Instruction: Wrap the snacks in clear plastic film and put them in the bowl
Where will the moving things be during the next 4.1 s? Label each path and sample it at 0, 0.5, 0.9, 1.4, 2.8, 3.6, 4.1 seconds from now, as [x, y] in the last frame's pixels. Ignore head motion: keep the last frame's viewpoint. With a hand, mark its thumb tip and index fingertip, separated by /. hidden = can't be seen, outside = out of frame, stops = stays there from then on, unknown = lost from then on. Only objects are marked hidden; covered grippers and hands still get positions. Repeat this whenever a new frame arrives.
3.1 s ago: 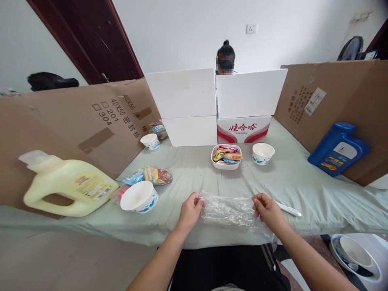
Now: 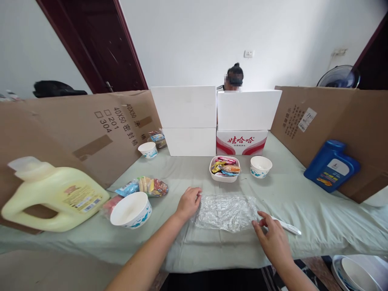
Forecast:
clear plastic film sheet: [226, 213] [228, 212] [230, 212] [226, 213] [223, 214] [215, 212] [220, 217]
left hand: [198, 196]/[202, 193] [199, 195]/[203, 192] [202, 192]/[203, 188] [200, 195]/[202, 191] [217, 238]/[220, 212] [188, 223]/[189, 225] [212, 217]/[215, 206]
right hand: [255, 221]/[257, 213] [258, 229]/[254, 226] [257, 232]/[254, 227] [256, 227]/[254, 227] [229, 220]/[230, 203] [229, 221]/[231, 204] [225, 223]/[226, 204]

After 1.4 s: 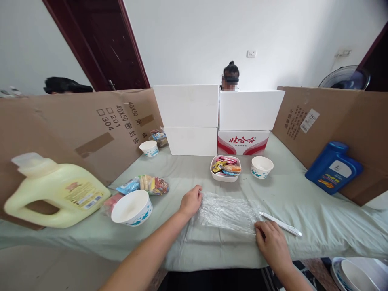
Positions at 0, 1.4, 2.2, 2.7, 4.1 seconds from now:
clear plastic film sheet: [226, 213] [224, 214] [216, 211] [220, 217] [225, 216]
left hand: [200, 195]/[203, 190] [217, 238]/[221, 212] [188, 222]/[189, 224] [212, 216]/[216, 206] [193, 217]/[194, 220]
right hand: [257, 228]/[254, 227] [230, 220]/[231, 203] [230, 221]/[231, 204] [225, 223]/[226, 204] [258, 218]/[256, 220]

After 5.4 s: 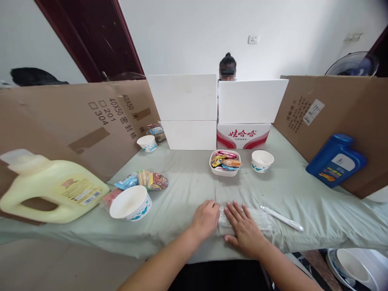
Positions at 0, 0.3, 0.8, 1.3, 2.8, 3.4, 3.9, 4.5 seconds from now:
clear plastic film sheet: [226, 218] [232, 218] [237, 221] [233, 235] [220, 223] [223, 217] [225, 212] [225, 214]
left hand: [214, 207]/[216, 209] [196, 203]/[200, 201] [212, 207]/[214, 200] [240, 274]/[246, 250] [218, 240]/[220, 230] [220, 240]/[223, 235] [218, 213]/[219, 201] [218, 214]/[223, 214]
right hand: [226, 235]/[225, 208] [235, 237]/[239, 211] [262, 245]/[255, 229] [254, 262]/[248, 264] [218, 204]/[219, 206] [229, 250]/[221, 230] [231, 209]/[230, 206] [229, 212]/[225, 204]

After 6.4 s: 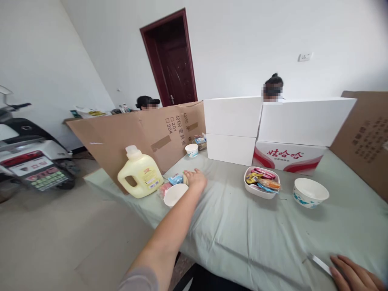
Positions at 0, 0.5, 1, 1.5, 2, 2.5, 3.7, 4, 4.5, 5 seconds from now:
yellow and dark red snack packet: [198, 179] [261, 226] [259, 226] [274, 227] [261, 229] [259, 229] [257, 228] [256, 225] [253, 229] [250, 226]
clear plastic film sheet: hidden [263, 224] [258, 222] [274, 226] [262, 226] [259, 225] [264, 237] [260, 236] [258, 238] [257, 252]
white utility knife: [328, 264] [329, 266] [270, 226] [302, 237] [302, 236] [327, 253] stops
left hand: [208, 179]/[205, 173] [253, 231]/[264, 228] [248, 228]/[257, 226] [255, 239]/[254, 216] [248, 238]/[256, 220] [247, 225]/[252, 225] [251, 244]/[255, 244] [249, 218]/[251, 209] [235, 231]/[239, 236] [239, 219]/[248, 214]

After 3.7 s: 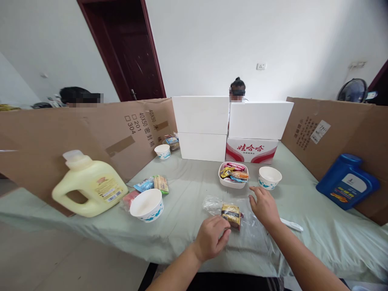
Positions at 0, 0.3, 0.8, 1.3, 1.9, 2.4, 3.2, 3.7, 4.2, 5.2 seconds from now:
yellow and dark red snack packet: [231, 215] [231, 214] [228, 217] [225, 216] [233, 211] [236, 166] stops
clear plastic film sheet: [238, 221] [235, 222] [233, 224] [232, 237] [231, 226] [232, 215] [229, 227] [226, 230] [222, 233] [221, 226]
left hand: [226, 231]/[230, 230] [225, 208]/[226, 200] [213, 224]/[216, 227] [216, 211]/[223, 205] [220, 226]/[223, 213] [219, 226]/[222, 215] [218, 221]/[219, 211] [206, 222]/[209, 224] [187, 249]/[195, 246] [199, 214]/[199, 216]
right hand: [251, 196]/[247, 192] [236, 211]/[234, 204] [249, 238]/[247, 242] [228, 223]/[224, 208] [239, 219]/[231, 204] [237, 168]/[237, 163] [239, 224]/[236, 212] [254, 268]/[245, 245] [255, 252]/[248, 249] [250, 233]/[252, 209]

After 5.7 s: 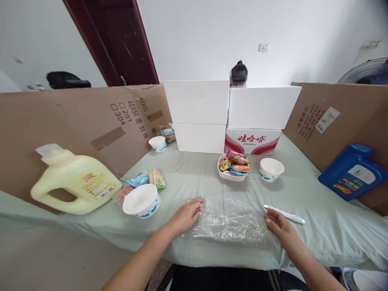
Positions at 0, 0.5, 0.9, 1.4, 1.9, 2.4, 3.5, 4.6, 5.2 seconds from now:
clear plastic film sheet: [230, 222] [224, 221] [225, 220] [220, 219] [217, 211] [225, 213] [224, 220] [222, 210] [219, 209]
left hand: [198, 213]/[201, 214] [199, 211]/[203, 212] [206, 211]/[201, 211] [197, 204]/[195, 200] [189, 197]/[191, 198] [216, 215]/[218, 206] [192, 239]/[199, 232] [196, 199]/[196, 200] [216, 212]/[214, 197]
right hand: [267, 217]/[265, 210] [235, 218]/[238, 199] [246, 246]/[239, 220] [233, 231]/[224, 209] [243, 203]/[240, 199] [245, 204]/[242, 195] [252, 251]/[244, 234] [249, 203]/[248, 206] [222, 227]/[225, 204]

